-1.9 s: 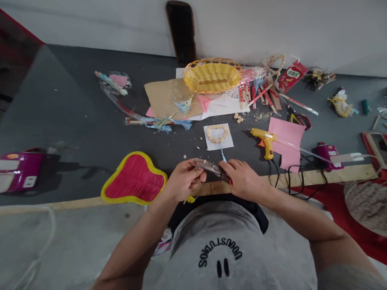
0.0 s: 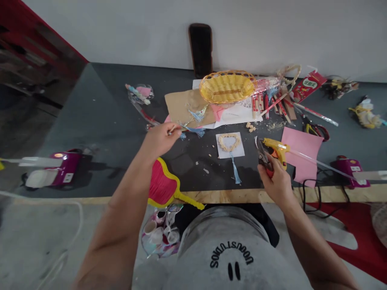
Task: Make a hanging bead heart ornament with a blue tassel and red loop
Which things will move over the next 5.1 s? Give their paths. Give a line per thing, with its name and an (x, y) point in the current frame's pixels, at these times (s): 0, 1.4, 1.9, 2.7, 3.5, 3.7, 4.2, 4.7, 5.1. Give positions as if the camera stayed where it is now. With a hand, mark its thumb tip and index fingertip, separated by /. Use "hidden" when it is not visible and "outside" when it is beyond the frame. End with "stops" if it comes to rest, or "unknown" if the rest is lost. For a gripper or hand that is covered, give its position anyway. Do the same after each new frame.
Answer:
red-handled pruning shears: (264, 158) (255, 164) (257, 158) (231, 170) (231, 178) (232, 177) (231, 175) (235, 172) (264, 161)
thin wooden stick: (175, 129) hidden (207, 154) (211, 166) (214, 176) (217, 173) (216, 170) (215, 169) (209, 152)
left hand: (181, 134)/(182, 131) (209, 152)/(213, 150) (209, 154)/(212, 148) (221, 166)/(222, 166) (225, 181)/(218, 179) (227, 178)/(221, 178) (225, 174)/(222, 173) (225, 170)/(219, 174) (215, 156)/(214, 155)
right hand: (260, 166)/(261, 154) (255, 169)/(261, 177) (254, 170)/(253, 171) (239, 181)/(236, 174) (241, 186)/(231, 169) (242, 185)/(233, 173) (242, 186)/(232, 166) (242, 180)/(238, 175) (259, 166)/(259, 160)

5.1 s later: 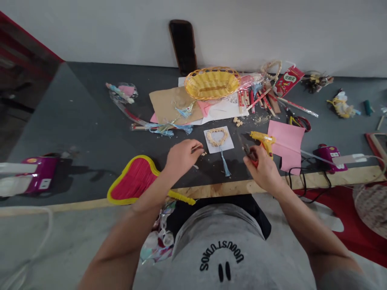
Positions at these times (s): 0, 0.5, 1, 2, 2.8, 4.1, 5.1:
red-handled pruning shears: (250, 153) (250, 157) (250, 157) (231, 157) (222, 168) (221, 169) (219, 169)
thin wooden stick: (197, 148) (192, 153) (193, 149) (201, 154) (201, 165) stops
left hand: (202, 151)/(202, 151) (213, 146)/(209, 146) (199, 150)/(196, 153) (206, 154)/(205, 156) (210, 163)/(213, 168) (210, 162)/(212, 166) (215, 164)/(211, 169)
right hand: (245, 158)/(245, 152) (248, 160)/(247, 157) (247, 159)/(247, 156) (236, 165)/(233, 164) (228, 174)/(220, 157) (228, 179)/(219, 165) (229, 178)/(218, 165)

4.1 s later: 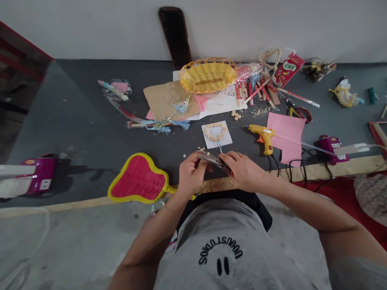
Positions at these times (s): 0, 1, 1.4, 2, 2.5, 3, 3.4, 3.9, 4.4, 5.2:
red-handled pruning shears: (220, 164) (218, 164) (220, 166) (233, 145) (246, 144) (238, 149) (241, 146) (236, 146) (233, 146) (217, 159)
thin wooden stick: (198, 161) (199, 162) (197, 162) (183, 159) (190, 143) (196, 146) (196, 147) (189, 147) (186, 149) (195, 156)
left hand: (208, 157)/(210, 161) (213, 159)/(209, 164) (206, 159)/(204, 165) (190, 147)/(191, 143) (191, 147)/(192, 140) (197, 148)/(199, 148) (196, 152)/(200, 148) (191, 150)/(194, 145) (191, 149)/(192, 147) (204, 153)/(206, 156)
right hand: (227, 173)/(218, 160) (228, 173)/(217, 160) (221, 176)/(208, 164) (229, 155)/(231, 150) (242, 150)/(244, 142) (236, 154)/(244, 159) (237, 153)/(244, 159) (235, 155)/(237, 157) (235, 158)/(231, 156) (222, 172)/(221, 166)

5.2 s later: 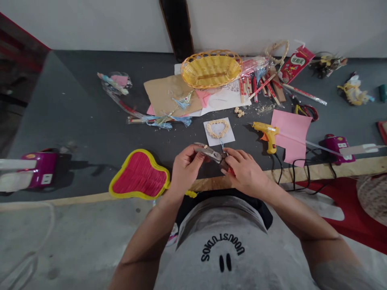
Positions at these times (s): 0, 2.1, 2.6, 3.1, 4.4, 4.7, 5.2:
red-handled pruning shears: (219, 157) (260, 141) (268, 138) (257, 142) (218, 160) (213, 160) (213, 162)
thin wooden stick: (197, 154) hidden (209, 121) (192, 140) (197, 154) (192, 158) (190, 160)
right hand: (224, 170)/(223, 164) (256, 152)/(252, 153) (260, 148)/(256, 152) (246, 153)/(244, 152) (225, 169)/(221, 164) (224, 169)/(214, 151) (226, 169)/(212, 153)

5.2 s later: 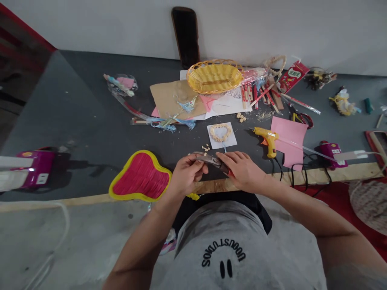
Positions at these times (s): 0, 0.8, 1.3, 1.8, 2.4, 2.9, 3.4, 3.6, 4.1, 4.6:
red-handled pruning shears: (218, 164) (278, 127) (294, 103) (299, 115) stops
thin wooden stick: (197, 161) (189, 135) (186, 104) (183, 101) stops
small wooden bead piece: hidden hidden hidden hidden hidden hidden (219, 152) (221, 154) (220, 160) (224, 165)
left hand: (208, 160)/(206, 161) (195, 136)/(195, 133) (187, 106)/(189, 104) (195, 123)/(197, 118) (201, 147)/(201, 150) (211, 150)/(213, 151) (223, 153)/(217, 150) (224, 155)/(219, 152) (224, 162)/(217, 161) (225, 167)/(222, 168)
right hand: (229, 171)/(216, 155) (270, 132)/(269, 119) (287, 109)/(292, 101) (251, 97)/(249, 99) (235, 146)/(229, 149) (276, 123)/(270, 122) (269, 122)/(263, 120) (242, 147)/(237, 146) (225, 161)/(222, 164) (229, 166)/(228, 171)

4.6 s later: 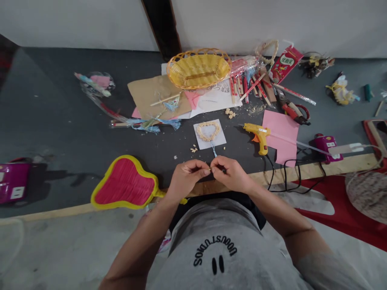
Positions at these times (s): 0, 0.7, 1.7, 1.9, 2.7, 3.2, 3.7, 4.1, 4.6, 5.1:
red-handled pruning shears: (291, 110) (291, 110) (292, 99) (284, 102) (276, 110) stops
yellow and red handled scissors: (302, 111) (302, 111) (302, 111) (304, 108) (314, 93) (224, 163) (218, 171) (219, 174) (227, 168) (225, 168)
small wooden bead piece: (210, 168) (200, 161) (204, 158) (203, 158) (198, 156) (204, 158) (202, 164) (203, 164) hidden hidden
left hand: (211, 170)/(209, 171) (202, 162)/(198, 160) (206, 157)/(201, 157) (205, 158)/(201, 157) (198, 159)/(194, 156) (205, 159)/(200, 157) (210, 165)/(198, 159) (209, 167)/(194, 163) (195, 162)/(198, 157) (190, 149)/(193, 150)
right hand: (215, 169)/(214, 175) (259, 149)/(253, 149) (296, 106)/(296, 100) (285, 108)/(286, 105) (303, 97)/(312, 85) (216, 177)/(220, 157) (216, 179)/(213, 162) (216, 179)/(214, 168) (223, 172)/(223, 161) (221, 174)/(220, 162)

